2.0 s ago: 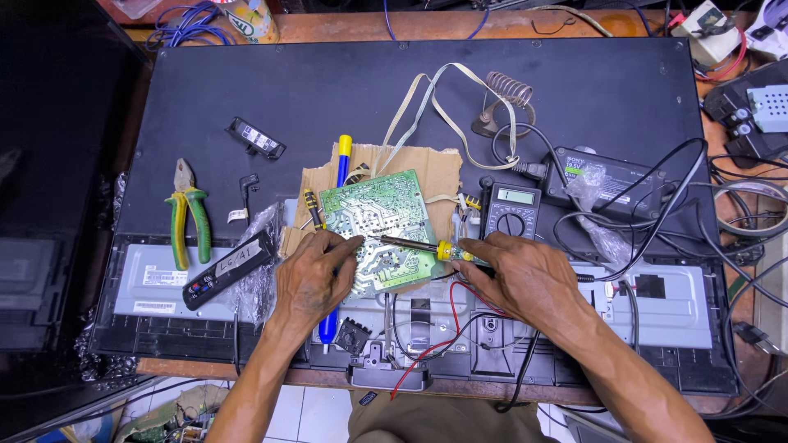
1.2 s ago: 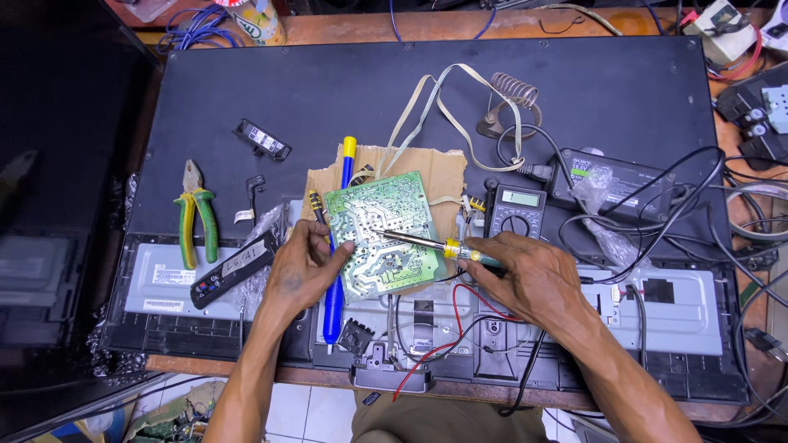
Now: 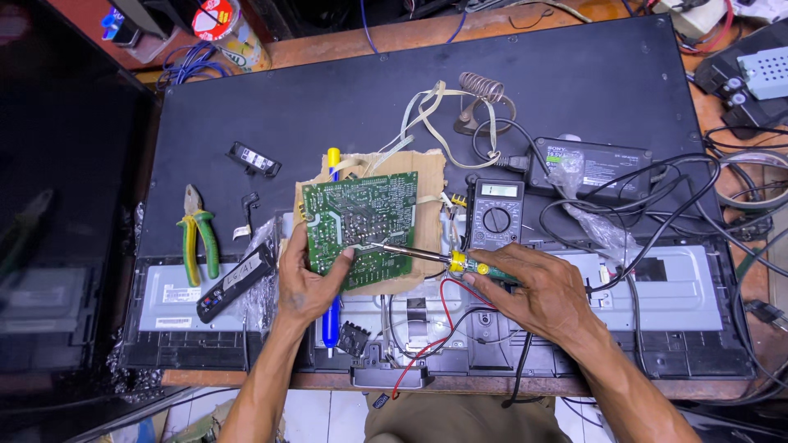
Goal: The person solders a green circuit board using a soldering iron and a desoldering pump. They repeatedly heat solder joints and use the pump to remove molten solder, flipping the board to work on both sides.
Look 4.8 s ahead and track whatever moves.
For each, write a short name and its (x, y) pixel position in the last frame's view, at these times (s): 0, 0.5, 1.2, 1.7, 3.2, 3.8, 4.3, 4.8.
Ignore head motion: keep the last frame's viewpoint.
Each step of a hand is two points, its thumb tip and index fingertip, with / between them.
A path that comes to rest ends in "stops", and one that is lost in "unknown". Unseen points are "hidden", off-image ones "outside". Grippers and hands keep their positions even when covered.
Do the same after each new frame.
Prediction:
yellow and green soldering iron: (458, 262) (443, 262) (435, 253) (430, 246) (424, 234) stops
left hand: (344, 248)/(326, 228) (357, 256)/(328, 230) (355, 256)/(336, 239) (357, 253)/(337, 236) (353, 247)/(339, 229) (346, 248)/(337, 234) (354, 244)/(329, 218) (360, 245)/(333, 221)
right hand: (476, 278)/(468, 259) (462, 275)/(455, 258) (452, 266)/(447, 251) (445, 257)/(441, 241) (442, 243)/(435, 226) (444, 240)/(437, 223) (445, 242)/(437, 224) (440, 245)/(433, 228)

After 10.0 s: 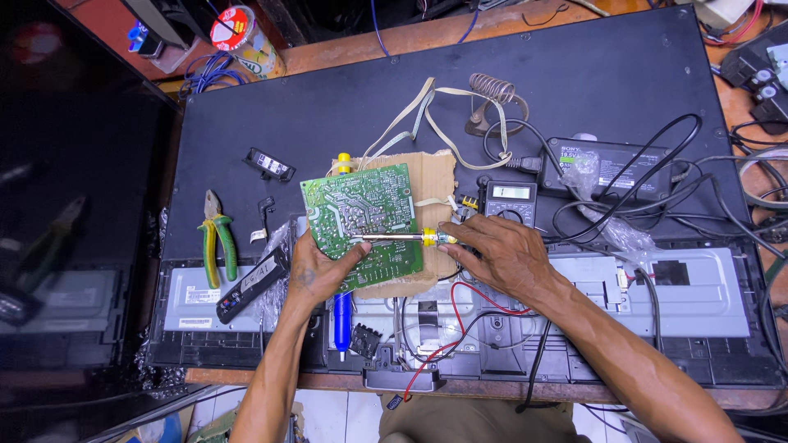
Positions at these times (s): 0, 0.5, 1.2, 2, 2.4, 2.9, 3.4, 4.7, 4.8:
green circuit board: (362, 228) (360, 226) (360, 225) (361, 225) (362, 226) (357, 227) (377, 210) (393, 214) (392, 214)
yellow and green soldering iron: (431, 236) (434, 233) (430, 234) (433, 235) (432, 235) (459, 209) (471, 203) (478, 205) (471, 211)
left hand: (367, 243)/(348, 226) (362, 242)/(345, 224) (365, 242)/(342, 218) (357, 246)/(332, 222) (358, 246)/(335, 221) (351, 236)/(337, 222) (333, 207)/(345, 218) (347, 208)/(369, 204) (347, 210)/(370, 200)
right hand: (448, 244)/(444, 229) (451, 243)/(446, 226) (447, 243)/(443, 227) (450, 244)/(445, 229) (449, 245)/(445, 228) (471, 221)/(467, 201) (480, 215)/(480, 193) (488, 219)/(500, 199) (486, 226)/(497, 209)

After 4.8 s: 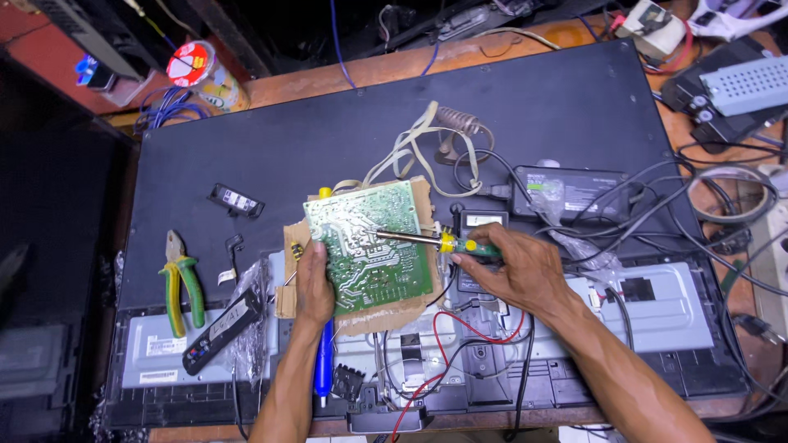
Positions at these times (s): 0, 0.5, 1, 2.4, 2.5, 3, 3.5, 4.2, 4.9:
yellow and green soldering iron: (448, 244) (436, 260) (428, 272) (425, 262) (423, 255) (420, 241) (423, 242) (425, 249) (423, 249)
left hand: (321, 246)/(344, 233) (310, 246)/(332, 221) (312, 261)/(334, 240) (307, 256)/(332, 238) (308, 256)/(333, 237) (308, 253)/(335, 233) (321, 248)/(336, 233) (314, 247)/(337, 237) (313, 247)/(337, 235)
right hand: (463, 257)/(473, 240) (451, 271)/(456, 260) (443, 285)/(448, 275) (444, 271)/(451, 262) (442, 263)/(450, 253) (436, 245)/(445, 233) (441, 246)/(450, 233) (442, 257)/(452, 246) (441, 254)/(451, 243)

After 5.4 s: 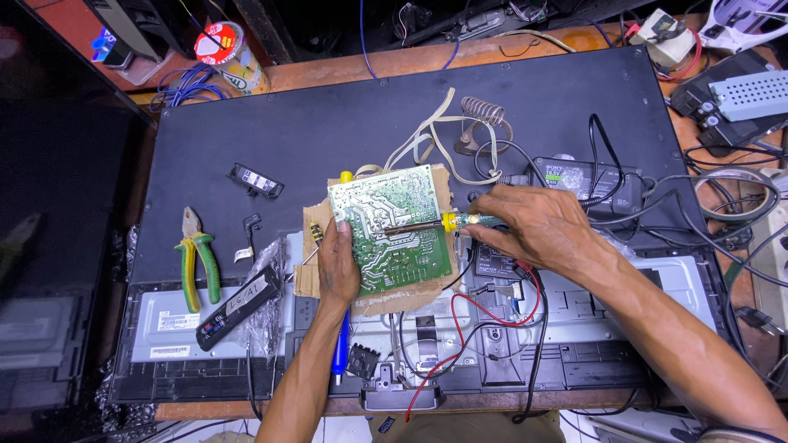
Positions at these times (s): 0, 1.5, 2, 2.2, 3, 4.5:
yellow and green soldering iron: (451, 221) (464, 232) stops
right hand: (468, 227)/(475, 217) (480, 239)/(483, 229) stops

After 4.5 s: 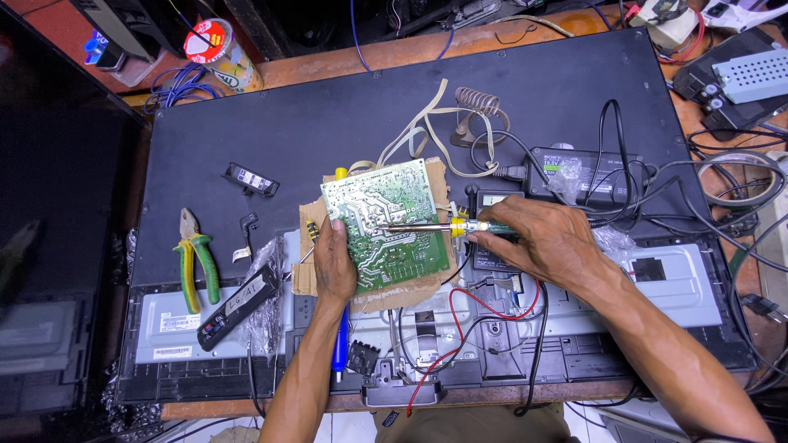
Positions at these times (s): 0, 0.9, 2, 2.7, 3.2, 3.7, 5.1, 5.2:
green circuit board: (385, 225) (384, 226) (384, 226) (387, 229) (389, 230) (386, 242) stops
yellow and green soldering iron: (459, 226) (448, 222) (473, 209) (481, 217) (479, 218) (482, 226) stops
left hand: (337, 221)/(359, 216) (336, 220)/(359, 217) (333, 227)/(352, 216) (366, 244)/(359, 219) (366, 241)/(358, 223) (365, 241)/(362, 234) (341, 249)/(348, 214) (343, 252)/(341, 209)
right hand: (479, 232)/(482, 223) (463, 227)/(472, 218) (492, 221)/(498, 207) (493, 229)/(496, 215) (492, 230)/(495, 216) (492, 235)/(498, 223) (488, 239)/(494, 217) (488, 239)/(494, 216)

